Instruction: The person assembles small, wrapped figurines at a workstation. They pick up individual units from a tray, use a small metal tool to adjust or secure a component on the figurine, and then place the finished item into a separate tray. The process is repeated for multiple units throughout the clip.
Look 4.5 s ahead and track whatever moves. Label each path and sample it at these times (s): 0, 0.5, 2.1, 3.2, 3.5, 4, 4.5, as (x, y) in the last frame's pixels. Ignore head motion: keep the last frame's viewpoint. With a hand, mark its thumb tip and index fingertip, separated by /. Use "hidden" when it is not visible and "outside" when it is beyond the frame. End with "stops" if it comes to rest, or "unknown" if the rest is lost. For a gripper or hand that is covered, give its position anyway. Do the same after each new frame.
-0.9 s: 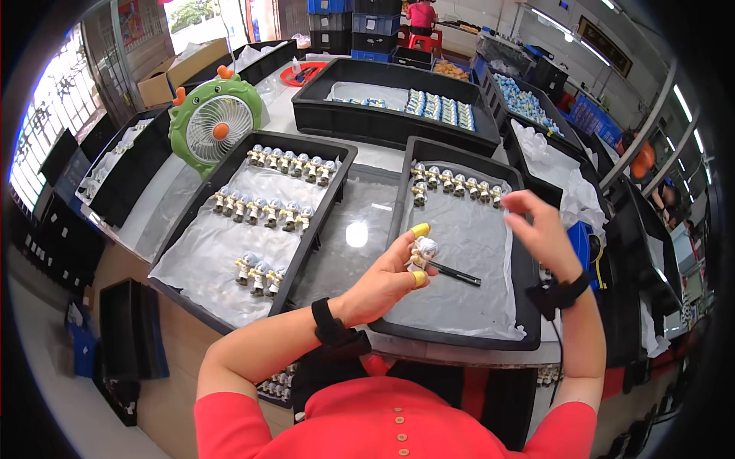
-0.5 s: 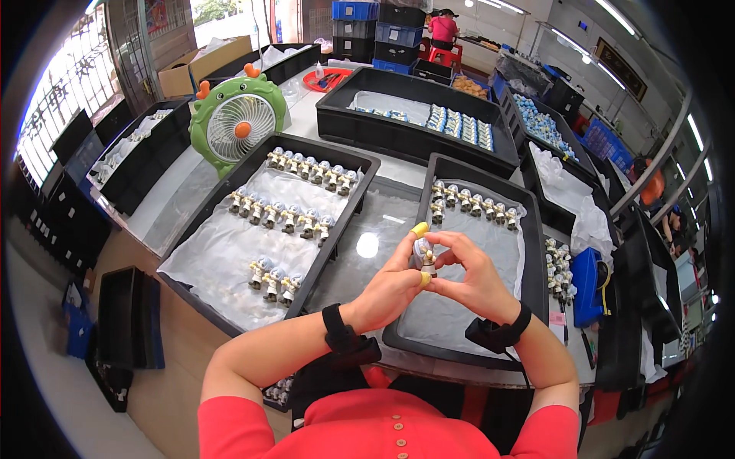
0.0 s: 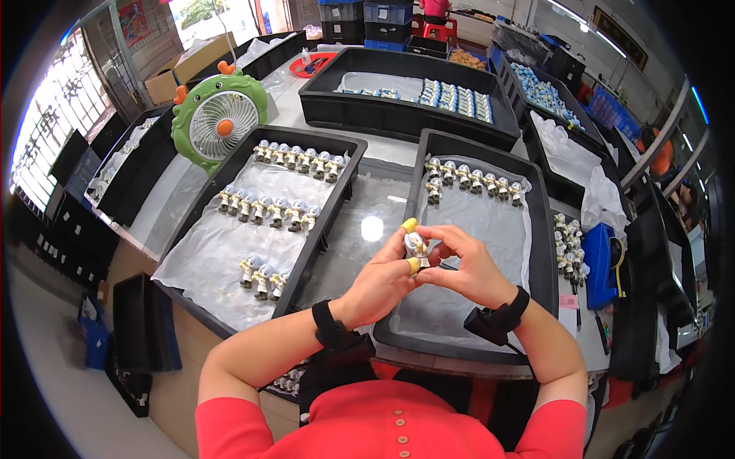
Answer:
small white and gold figurine: (417, 249) (435, 233) (426, 265) (425, 236) (428, 239) (426, 242) (428, 236)
left hand: (417, 259)/(424, 224) (416, 251)/(415, 213) (408, 241)/(435, 244) (407, 241)/(418, 218) (414, 250)/(424, 223) (416, 252)/(423, 218) (414, 255)/(417, 216)
right hand: (422, 279)/(421, 231) (426, 264)/(439, 209) (409, 297)/(429, 223) (434, 256)/(434, 213) (433, 258)/(428, 214) (432, 258)/(424, 216) (435, 252)/(428, 213)

